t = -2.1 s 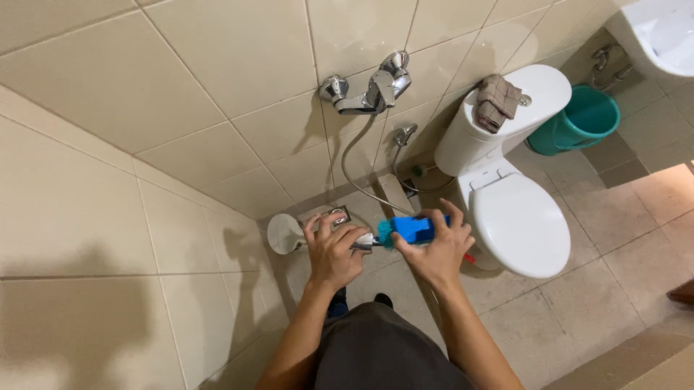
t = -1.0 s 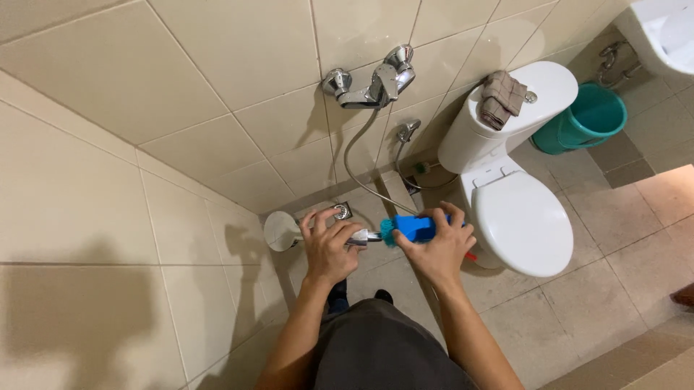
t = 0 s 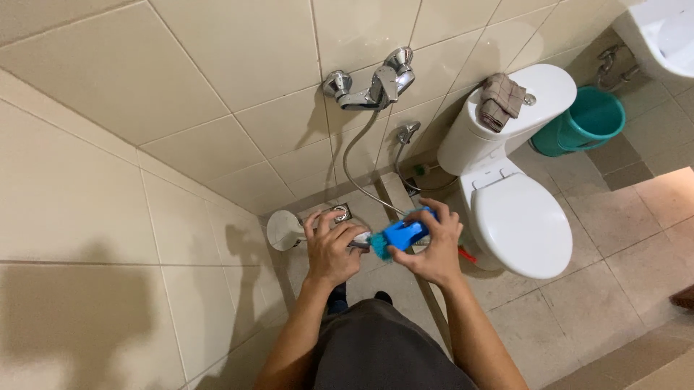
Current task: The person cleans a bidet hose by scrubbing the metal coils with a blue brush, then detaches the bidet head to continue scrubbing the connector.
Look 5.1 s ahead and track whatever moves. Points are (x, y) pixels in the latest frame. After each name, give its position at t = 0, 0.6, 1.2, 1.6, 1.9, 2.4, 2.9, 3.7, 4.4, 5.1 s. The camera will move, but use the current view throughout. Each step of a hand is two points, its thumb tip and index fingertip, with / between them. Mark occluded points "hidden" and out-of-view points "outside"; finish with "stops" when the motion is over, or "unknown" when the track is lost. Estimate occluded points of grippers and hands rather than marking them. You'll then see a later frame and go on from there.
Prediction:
blue scrub brush: (403, 235) (409, 222) (403, 226) (398, 225) (402, 218) (397, 217) (400, 219) (405, 214) (386, 203) (373, 182)
chrome spray head with metal hose: (348, 237) (349, 237) (348, 236) (346, 233) (347, 229) (345, 214) (345, 214) (345, 208) (331, 196) (312, 179)
left hand: (360, 244)/(365, 231) (363, 246)/(364, 234) (357, 243)/(355, 229) (357, 236)/(353, 225) (363, 233)/(353, 223) (356, 219)/(346, 201) (361, 218)/(354, 201) (359, 212)/(352, 195) (340, 202)/(338, 183) (324, 178)/(324, 164)
right hand: (392, 253)/(407, 226) (392, 237)/(411, 214) (384, 240)/(407, 219) (378, 238)/(403, 218) (378, 230)/(404, 213) (372, 239)/(401, 231) (371, 239)/(400, 238) (375, 231)/(405, 232) (360, 221)/(387, 217) (344, 200)/(370, 200)

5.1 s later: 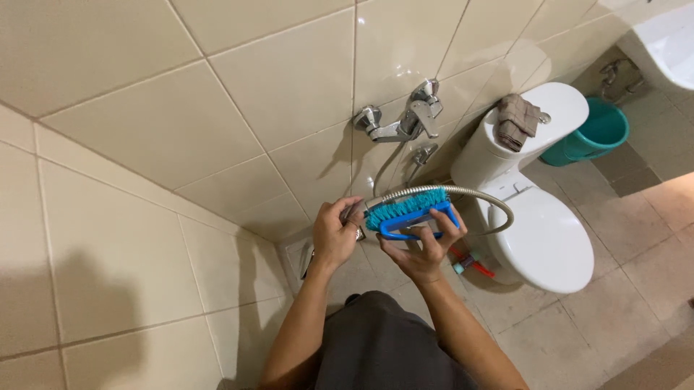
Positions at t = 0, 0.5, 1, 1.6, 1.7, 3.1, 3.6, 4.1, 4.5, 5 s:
blue scrub brush: (411, 214) (419, 215) (414, 214) (420, 214) (420, 215) (415, 218) (413, 220) (410, 223) (412, 222) (403, 226)
chrome spray head with metal hose: (349, 213) (354, 216) (352, 219) (357, 236) (360, 240) (364, 245) (356, 239) stops
left hand: (361, 212)/(359, 197) (363, 215)/(359, 202) (365, 218)/(362, 204) (367, 241)/(372, 225) (374, 244)/(377, 230) (373, 248)/(375, 238) (364, 244)/(359, 234) stops
right hand: (382, 233)/(411, 233) (387, 233)/(427, 228) (385, 232)/(416, 228) (396, 225)/(425, 199) (397, 222)/(429, 201) (397, 226)/(425, 205) (398, 234)/(430, 206) (388, 239)/(414, 213) (392, 238)/(419, 215) (384, 245)/(409, 216)

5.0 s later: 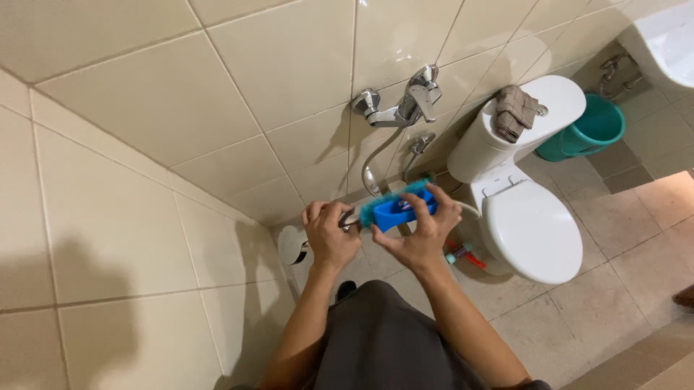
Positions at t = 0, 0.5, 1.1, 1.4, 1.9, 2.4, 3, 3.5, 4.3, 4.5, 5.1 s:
blue scrub brush: (399, 208) (417, 206) (410, 206) (423, 203) (415, 203) (407, 204) (417, 202) (424, 205) (418, 210) (429, 210) (412, 215)
right hand: (379, 226)/(406, 198) (391, 222)/(422, 197) (386, 221)/(417, 199) (397, 216)/(430, 193) (390, 216)/(422, 193) (384, 220)/(413, 200) (392, 218)/(423, 195) (397, 217)/(431, 196) (393, 223)/(426, 203) (402, 225)/(435, 204) (387, 232)/(419, 210)

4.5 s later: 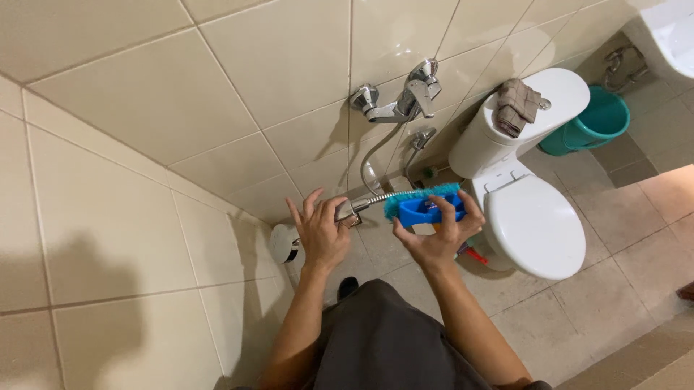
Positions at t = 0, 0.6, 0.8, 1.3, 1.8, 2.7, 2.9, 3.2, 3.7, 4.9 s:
blue scrub brush: (426, 206) (409, 211) (424, 210) (415, 213) (415, 212) (420, 217) (423, 218) (408, 225) (428, 213) (429, 211)
chrome spray head with metal hose: (342, 212) (342, 215) (342, 215) (345, 217) (345, 217) (350, 221) (351, 221) (352, 222) (353, 217) (357, 212)
left hand: (361, 216)/(345, 197) (362, 218)/(346, 200) (361, 218)/(345, 200) (365, 220)/(348, 202) (364, 221)/(348, 204) (369, 224)/(354, 208) (369, 226)/(354, 209) (372, 226)/(358, 210) (372, 222)/(357, 205) (373, 218)/(361, 200)
right hand: (399, 221)/(432, 199) (385, 228)/(416, 206) (399, 224)/(434, 204) (390, 228)/(422, 208) (388, 227)/(423, 208) (393, 231)/(425, 214) (396, 232)/(429, 218) (383, 243)/(416, 234) (404, 226)/(435, 225) (406, 223)/(440, 209)

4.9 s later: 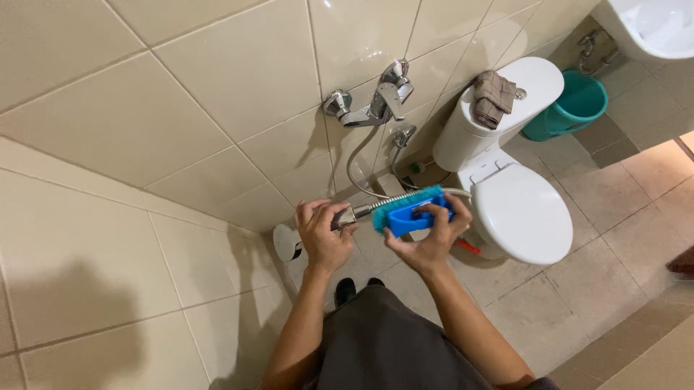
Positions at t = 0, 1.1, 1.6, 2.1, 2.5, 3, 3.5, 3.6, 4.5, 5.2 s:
blue scrub brush: (413, 212) (424, 199) (437, 194) (421, 199) (410, 203) (406, 202) (408, 202) (402, 203) (397, 206) (392, 211)
chrome spray head with metal hose: (342, 219) (328, 213) (333, 217) (343, 224) (350, 230) (347, 230) (344, 229) (344, 227) (325, 208) (332, 196)
left hand: (358, 224)/(345, 207) (350, 218)/(333, 202) (353, 221)/(340, 205) (346, 228)/(349, 212) (354, 231)/(358, 221) (352, 233)/(355, 223) (351, 233)/(351, 220) (352, 231)/(350, 218) (339, 212)/(330, 194) (360, 183)/(361, 178)
right hand: (391, 226)/(424, 209) (399, 213)/(435, 201) (417, 201)/(455, 190) (402, 204)/(437, 178) (389, 209)/(422, 170) (388, 209)/(410, 176) (389, 210)/(415, 180) (386, 211)/(412, 175) (386, 217)/(419, 157) (379, 223)/(410, 160)

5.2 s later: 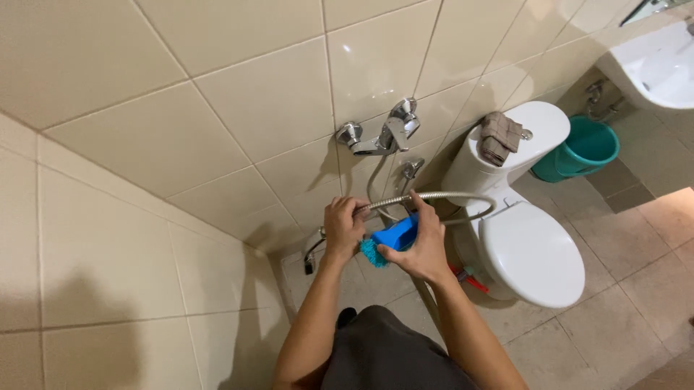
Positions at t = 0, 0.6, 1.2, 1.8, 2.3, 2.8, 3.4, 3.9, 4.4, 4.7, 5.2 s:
blue scrub brush: (394, 238) (430, 222) (428, 226) (431, 228) (438, 227) (433, 228) (441, 225) (435, 221) (429, 219) (434, 220) (416, 217)
chrome spray head with metal hose: (338, 221) (343, 229) (342, 232) (342, 236) (336, 238) (341, 239) (336, 238) (339, 235) stops
left hand: (365, 210)/(366, 205) (376, 218)/(369, 214) (374, 222)/(372, 220) (375, 225)/(370, 225) (371, 226)/(363, 228) (378, 229)/(370, 229) (371, 229)/(362, 229) (365, 227)/(356, 226) (371, 227)/(360, 227) (371, 230)/(362, 231) (369, 233)/(364, 234)
right hand: (381, 250)/(413, 191) (402, 231)/(444, 227) (400, 236)/(434, 218) (401, 240)/(436, 221) (408, 239)/(438, 220) (401, 243)/(431, 224) (412, 235)/(441, 216) (408, 231)/(439, 217) (407, 231)/(431, 215) (411, 226)/(439, 211) (395, 228)/(427, 198)

